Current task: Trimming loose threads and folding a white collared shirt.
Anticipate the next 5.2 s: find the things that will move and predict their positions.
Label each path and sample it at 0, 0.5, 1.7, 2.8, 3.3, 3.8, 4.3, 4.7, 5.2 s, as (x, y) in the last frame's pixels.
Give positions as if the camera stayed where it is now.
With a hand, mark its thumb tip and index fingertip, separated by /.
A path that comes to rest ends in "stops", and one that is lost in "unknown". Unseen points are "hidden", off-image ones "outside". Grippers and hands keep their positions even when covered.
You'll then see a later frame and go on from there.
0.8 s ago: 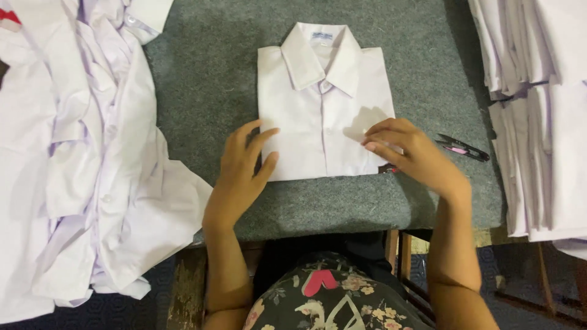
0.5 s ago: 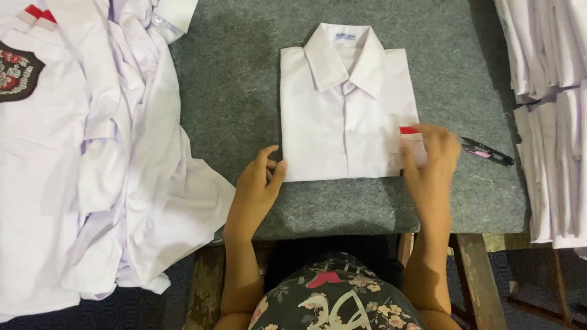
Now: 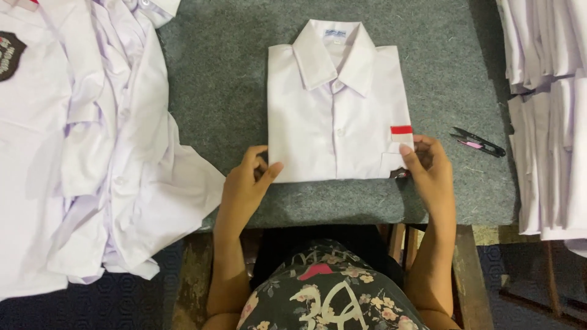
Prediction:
folded white collared shirt: (338, 114) (340, 126) (338, 125) (339, 123) (338, 124) (339, 121) (335, 125) (338, 140) (332, 133)
left hand: (281, 162)/(267, 152) (290, 174)/(287, 151) (326, 204)/(319, 205) (301, 153)/(291, 121) (318, 167)/(321, 156) (290, 156)/(266, 128) (288, 174)/(266, 159) (280, 156)/(264, 152) (294, 103)/(278, 94)
right hand: (399, 147)/(410, 140) (404, 155)/(392, 140) (420, 152)/(392, 147) (360, 194)/(357, 200) (437, 172)/(410, 175) (393, 173)/(412, 147) (400, 157)/(404, 147) (401, 141)/(400, 141) (398, 104)/(402, 111)

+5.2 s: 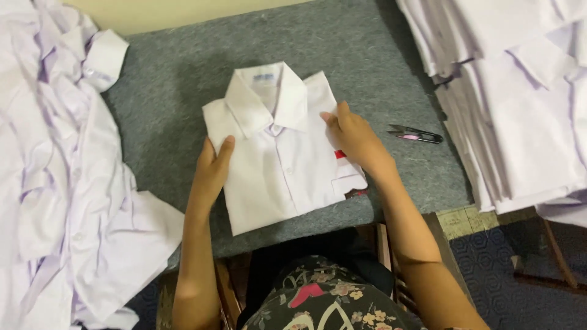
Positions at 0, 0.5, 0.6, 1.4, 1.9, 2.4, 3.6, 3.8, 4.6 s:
folded white collared shirt: (283, 154) (499, 94) (531, 97) (576, 107) (538, 110) (538, 110) hidden hidden hidden
left hand: (232, 135)/(223, 129) (427, 97)/(403, 60) (472, 100)/(451, 70) (549, 94)/(546, 63) (538, 93)/(550, 45) (274, 152)/(275, 137) (7, 234)/outside outside (72, 200)/outside
right hand: (329, 117)/(337, 122) outside outside outside outside (343, 111)/(333, 103) (67, 147)/(71, 145) (64, 138)/(63, 139) (32, 88)/(56, 52)

